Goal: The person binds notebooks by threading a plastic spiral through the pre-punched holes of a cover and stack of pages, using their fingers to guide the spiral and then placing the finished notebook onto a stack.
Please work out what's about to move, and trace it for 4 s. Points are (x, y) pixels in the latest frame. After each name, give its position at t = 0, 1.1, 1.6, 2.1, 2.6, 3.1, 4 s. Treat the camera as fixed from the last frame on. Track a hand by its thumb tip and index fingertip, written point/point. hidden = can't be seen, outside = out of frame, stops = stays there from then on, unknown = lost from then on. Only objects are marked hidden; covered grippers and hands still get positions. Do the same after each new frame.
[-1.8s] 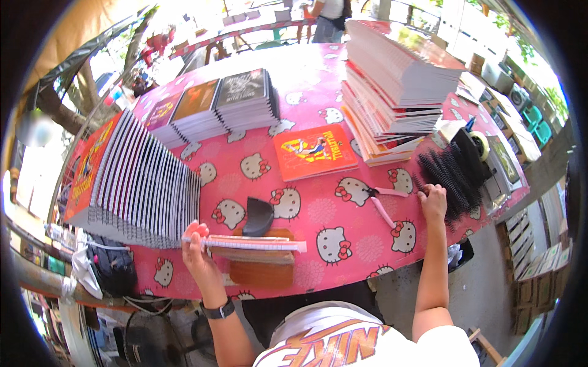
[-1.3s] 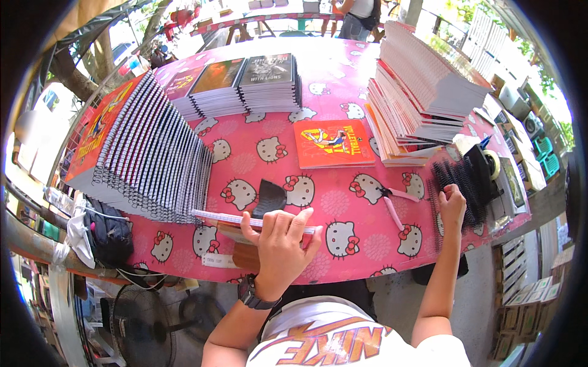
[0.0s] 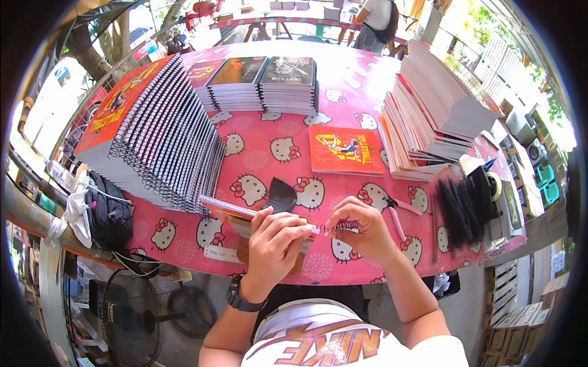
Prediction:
orange volleyball notebook: (255, 216) (256, 231) (250, 219) (247, 218) (252, 219) (276, 222) (283, 220)
black plastic spiral coil: (344, 226) (333, 260) (351, 249) (344, 256) (353, 265) (356, 260) (375, 259)
black curved rubber pad: (281, 195) (281, 195) (281, 195) (308, 216) (328, 228) (335, 222) (350, 232)
left hand: (305, 233)/(308, 230) (287, 250)/(283, 246) (308, 246)/(309, 238) (303, 249)/(303, 240) (305, 238)/(304, 231) (323, 247)/(328, 239) (332, 244)/(335, 237)
right hand: (328, 237)/(329, 226) (320, 265)/(326, 250) (319, 219)/(316, 202) (305, 230)/(300, 199) (345, 230)/(316, 215) (348, 217)/(319, 213) (358, 244)/(332, 225)

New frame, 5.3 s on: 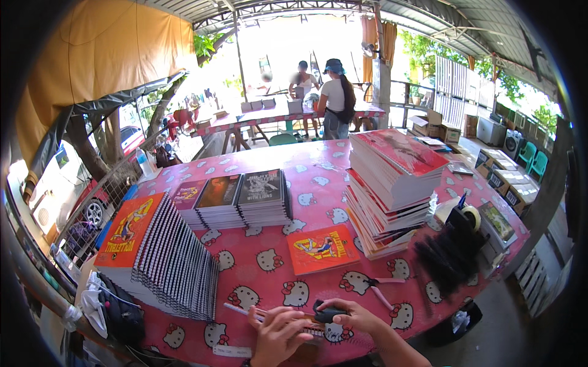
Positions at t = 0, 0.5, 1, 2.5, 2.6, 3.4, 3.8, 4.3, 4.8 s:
orange volleyball notebook: (271, 319) (275, 317) (274, 317) (286, 321) (287, 322) (294, 318) (291, 319) (295, 318) (302, 324)
black plastic spiral coil: (344, 336) (332, 332) (331, 330) (313, 327) (315, 327) (311, 326) (316, 326) (302, 322) (308, 323)
black curved rubber pad: (329, 313) (323, 307) (312, 303) (281, 308) (281, 307) (265, 301) (275, 308) (268, 293) (283, 301)
left hand: (316, 334)/(308, 326) (298, 329)/(286, 321) (290, 329)/(276, 313) (259, 308)/(234, 288) (259, 308)/(235, 288) (250, 304)/(244, 289) (253, 305)/(246, 290) (253, 307)/(246, 291) (261, 305)/(257, 290)
right hand: (333, 317)/(320, 311) (317, 320)/(318, 302) (309, 319)/(308, 302) (293, 311)/(283, 297) (287, 309)/(284, 294) (282, 312)/(271, 301) (288, 303)/(274, 288) (285, 296)/(268, 283) (286, 304)/(274, 286)

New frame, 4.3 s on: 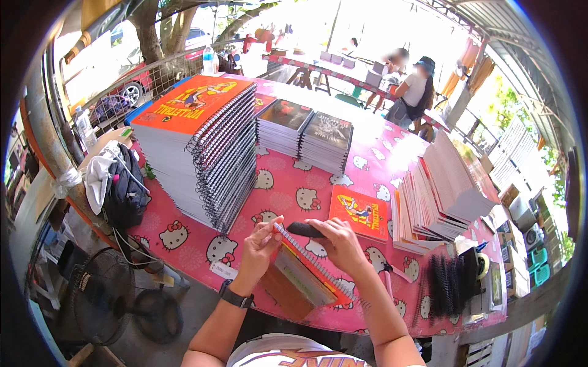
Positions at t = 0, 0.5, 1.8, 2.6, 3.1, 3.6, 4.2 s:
orange volleyball notebook: (313, 267) (325, 276) (336, 274) (200, 98) stops
black plastic spiral coil: (323, 273) (336, 277) (361, 268) (229, 106) stops
black curved rubber pad: (305, 230) (320, 243) hidden (314, 247) stops
orange volleyball notebook: (359, 213) (359, 213) (359, 213) (359, 213) (356, 213) (292, 255) (321, 275)
left hand: (281, 238)/(281, 219) (297, 239)/(301, 222) (323, 255)/(327, 231) (166, 111)/(157, 96) (174, 171)/(189, 159) (266, 250)/(268, 237) (296, 260)/(298, 250)
right hand: (318, 240)/(310, 220) (323, 249)/(322, 225) (343, 254)/(352, 233) (357, 230)/(358, 221) (356, 226)/(356, 220) (314, 297)/(314, 284) (344, 305)/(347, 296)

